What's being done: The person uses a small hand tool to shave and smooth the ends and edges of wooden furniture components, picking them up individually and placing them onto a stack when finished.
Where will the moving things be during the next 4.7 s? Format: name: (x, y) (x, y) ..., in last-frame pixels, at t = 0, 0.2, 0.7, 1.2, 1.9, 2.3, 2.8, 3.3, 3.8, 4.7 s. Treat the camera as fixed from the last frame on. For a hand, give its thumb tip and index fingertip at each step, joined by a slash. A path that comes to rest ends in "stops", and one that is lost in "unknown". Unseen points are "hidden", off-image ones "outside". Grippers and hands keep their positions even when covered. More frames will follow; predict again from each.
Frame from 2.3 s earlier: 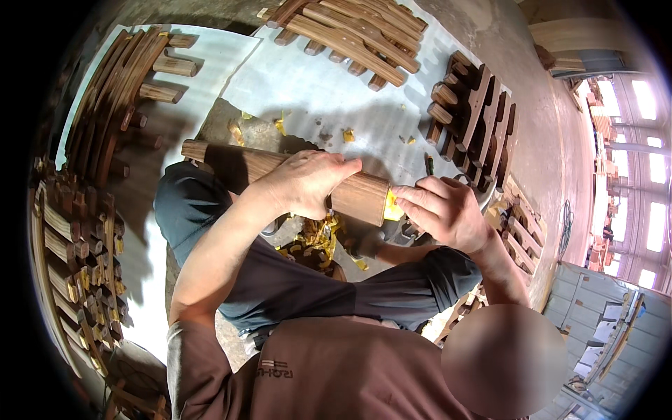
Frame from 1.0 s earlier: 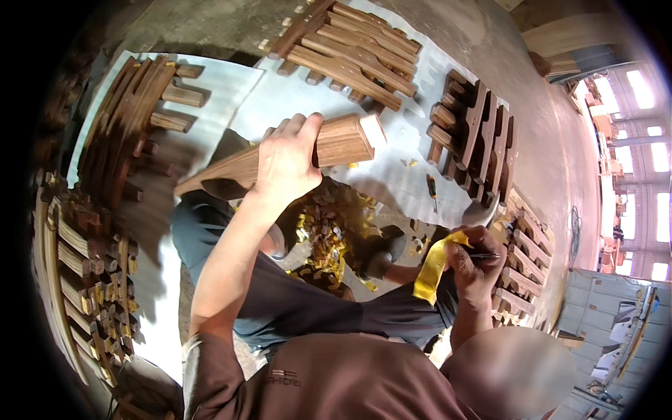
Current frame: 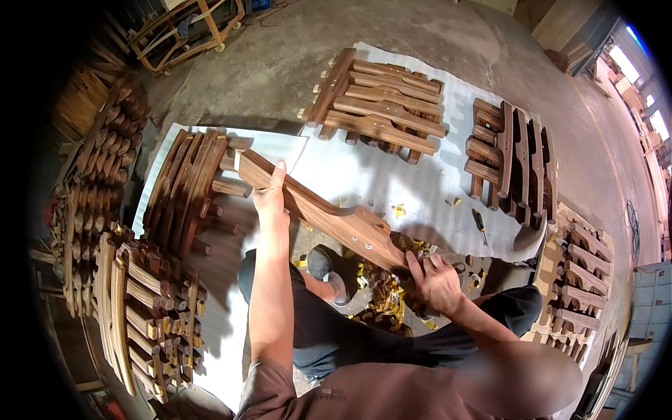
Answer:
shaped wooden furniture part: (328, 217) (339, 205) (362, 94) (346, 82) (348, 91) stops
shaped wooden furniture part: (204, 191) (204, 191) (204, 191) (204, 191) (204, 191) (213, 185) (214, 169) (315, 151) (385, 171) (363, 172)
small metal hand tool: (425, 274) (420, 276) (377, 142) hidden hidden hidden hidden (431, 224) (396, 209) (376, 203)
strip of yellow tape: hidden hidden hidden hidden (205, 140) (224, 137) (197, 80) (294, 13) (392, 36) (367, 55)
scrap of whitish tape: hidden hidden hidden hidden hidden hidden (208, 180) (314, 157) hidden hidden
left hand: (282, 162)/(274, 165) (284, 164)/(273, 165) (355, 224)/(348, 202) (349, 246)/(346, 221) (232, 207)/(219, 194) (211, 235)/(194, 222) (232, 209)/(227, 193) (333, 189)/(306, 153) (384, 220)/(357, 173) (367, 224)/(347, 180)
right hand: (416, 279)/(411, 252) (408, 283)/(410, 250) (362, 143)/(376, 146) (340, 116)/(355, 121) (417, 220)/(416, 225) (432, 254)/(430, 259) (425, 257)/(424, 263) (401, 222)/(404, 210) (393, 210)/(394, 193) (379, 206)/(378, 191)

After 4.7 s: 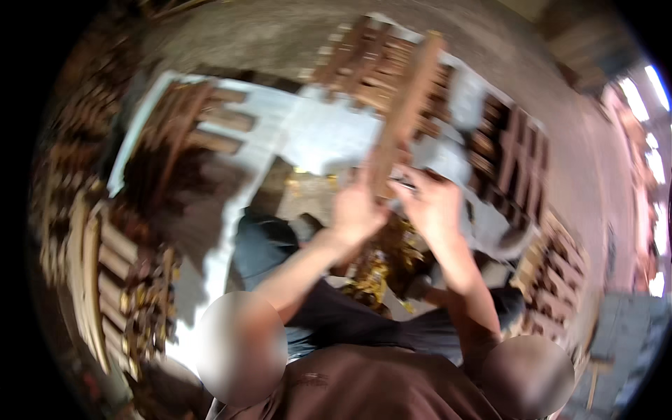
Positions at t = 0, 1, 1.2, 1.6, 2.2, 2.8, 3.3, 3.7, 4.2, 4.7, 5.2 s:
shaped wooden furniture part: (392, 149) (418, 140) (419, 142) (428, 153) (416, 147) (428, 150) (427, 157) (405, 144) (441, 162) (432, 174) (432, 180)
small metal hand tool: (404, 185) (445, 171) (444, 177) (442, 189) (441, 186) (448, 182) (461, 202) (415, 183) (454, 229) (475, 225) (495, 221)
strip of yellow tape: (434, 35) (446, 37) (453, 44) (468, 66) (450, 54) (469, 57) (492, 64) (512, 89) (529, 114) (535, 111) (543, 108)
scrap of whitish tape: hidden hidden hidden hidden hidden hidden (425, 188) (434, 200) (446, 218) hidden hidden
left hand: (384, 203)/(374, 153) (404, 193)/(394, 140) (401, 197)/(396, 144) (403, 204)/(402, 153) (404, 201)/(395, 163) (408, 204)/(405, 146) (401, 208)/(403, 153) (393, 203)/(395, 156) (411, 208)/(425, 169) (413, 211)/(430, 169) (397, 219)/(416, 172)
right hand: (406, 189)/(410, 174) (432, 169)/(432, 167) (431, 173)/(433, 175) (432, 184)/(432, 183) (430, 181)/(434, 171) (436, 178)/(438, 177) (439, 195)/(440, 193) (415, 190)/(426, 174) (446, 233)/(452, 228) (450, 246)/(454, 240) (479, 204)/(483, 199)

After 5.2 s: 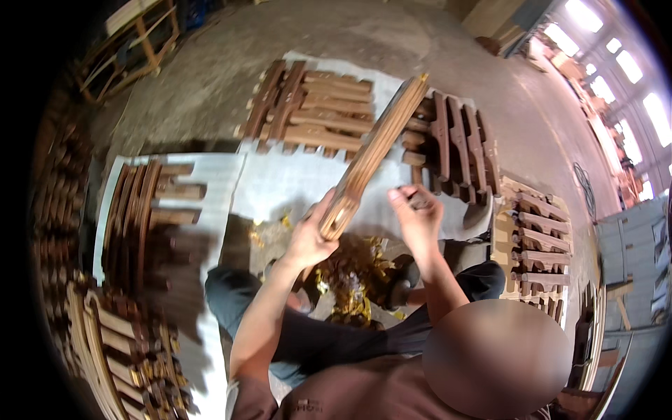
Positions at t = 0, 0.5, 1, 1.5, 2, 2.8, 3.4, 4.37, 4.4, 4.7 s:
shaped wooden furniture part: (352, 189) (367, 192) (360, 199) (348, 210) (290, 236) (279, 250) (284, 254) (288, 259) (289, 258) (287, 242)
small metal hand tool: (418, 201) (463, 153) (477, 157) (403, 221) (403, 209) (381, 238) (413, 242) (400, 220) stops
strip of yellow tape: (423, 78) (444, 129) (435, 134) (362, 192) (375, 209) (371, 235) (377, 247) (379, 248) (379, 246) (375, 236)
left hand: (333, 236)/(331, 188) (316, 243)/(318, 200) (321, 243)/(304, 199) (374, 217)/(338, 178) (342, 232)/(346, 191) (328, 252)/(341, 218) (329, 262)/(344, 229) (337, 272)/(351, 237) (338, 270)/(350, 236) (331, 241)/(330, 206)
right hand: (395, 192)/(399, 186) (458, 139)/(446, 118) (447, 141)/(446, 133) (367, 202)/(372, 190) (383, 212)/(390, 212) (400, 240)/(397, 236) (423, 247)/(426, 245) (382, 231)/(381, 228) (383, 226)/(382, 227) (388, 237)/(385, 239)

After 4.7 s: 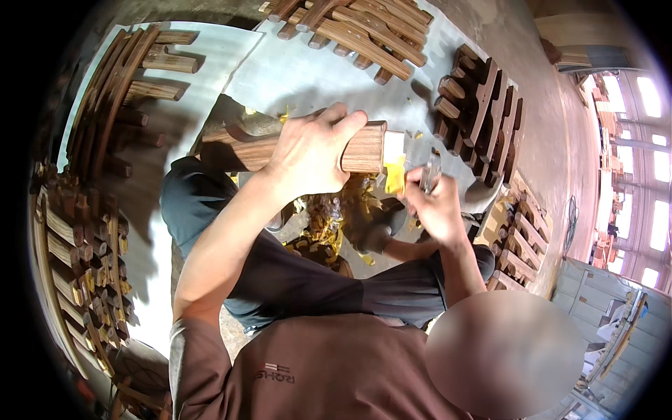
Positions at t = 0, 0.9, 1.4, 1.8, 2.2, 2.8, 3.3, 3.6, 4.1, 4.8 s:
shaped wooden furniture part: (289, 150) (273, 117) (312, 143) (408, 68) (466, 84) stops
shaped wooden furniture part: (118, 94) (118, 94) (118, 94) (118, 94) (118, 94) (118, 94) (118, 94) (127, 86) (126, 89) (132, 90)
left hand: (341, 164)/(360, 122) (271, 35)/(218, 38) (224, 46)/(226, 55) (279, 80)/(275, 68) (296, 174)/(301, 137) (317, 154)/(322, 118) (146, 136)/(131, 126) (124, 152)/(105, 145) (119, 147)/(109, 146) (148, 123)/(144, 118)
right hand: (410, 183)/(405, 185) (380, 203)/(392, 177) (371, 212)/(379, 178) (402, 161)/(417, 147) (441, 121)/(445, 126) (453, 122)/(458, 127) (424, 161)/(426, 167) (418, 183)/(418, 193) (419, 202)/(422, 204) (412, 199)/(413, 200)

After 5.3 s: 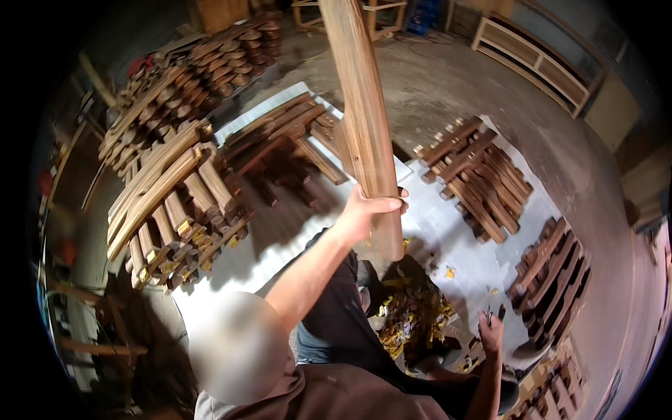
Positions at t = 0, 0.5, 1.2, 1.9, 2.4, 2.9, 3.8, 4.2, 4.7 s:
shaped wooden furniture part: (368, 142) (452, 218) (465, 250) (474, 251) (498, 273) (431, 244) (416, 242) (581, 289) outside
small metal hand tool: (488, 317) (504, 312) (470, 284) (531, 281) (507, 287) (481, 314) (440, 318) (534, 355) hidden
left hand: (392, 204)/(391, 171) (440, 272)/(438, 216) (438, 293)/(448, 242) (428, 303)/(450, 251) (447, 298)/(463, 243) (447, 209)/(448, 197) (408, 150)/(419, 158) (445, 185)/(448, 184) (446, 187)/(445, 188)
right hand: (481, 315)/(480, 322) (484, 297)/(492, 289) (472, 283)/(476, 278) (515, 271)/(522, 256) (492, 282)/(498, 261) (483, 299)/(479, 297) (432, 324)/(445, 310) (525, 358)/(540, 354) outside

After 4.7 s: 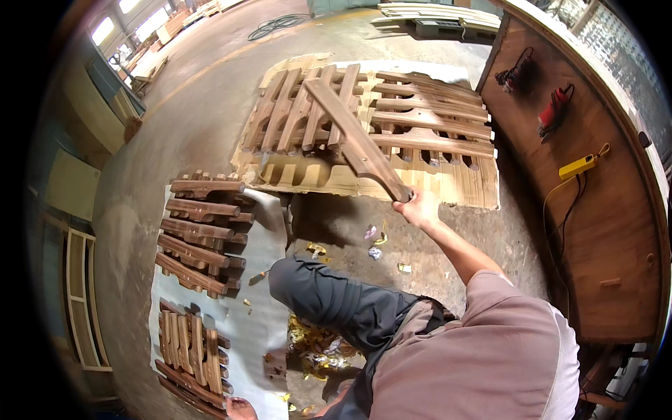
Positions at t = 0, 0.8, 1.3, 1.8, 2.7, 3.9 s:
shaped wooden furniture part: (357, 145) (371, 143) (420, 135) (468, 136) (472, 124) hidden
left hand: (223, 398)/(225, 397) (224, 392)/(220, 391) (232, 390)/(226, 385) (236, 374)/(231, 369) (238, 364)/(236, 362) (255, 400)/(252, 401)
right hand: (394, 204)/(401, 190) (389, 196)/(401, 198) (417, 185)/(428, 189) (450, 170)/(458, 179) (475, 163)/(485, 163) (262, 310)/(259, 305)

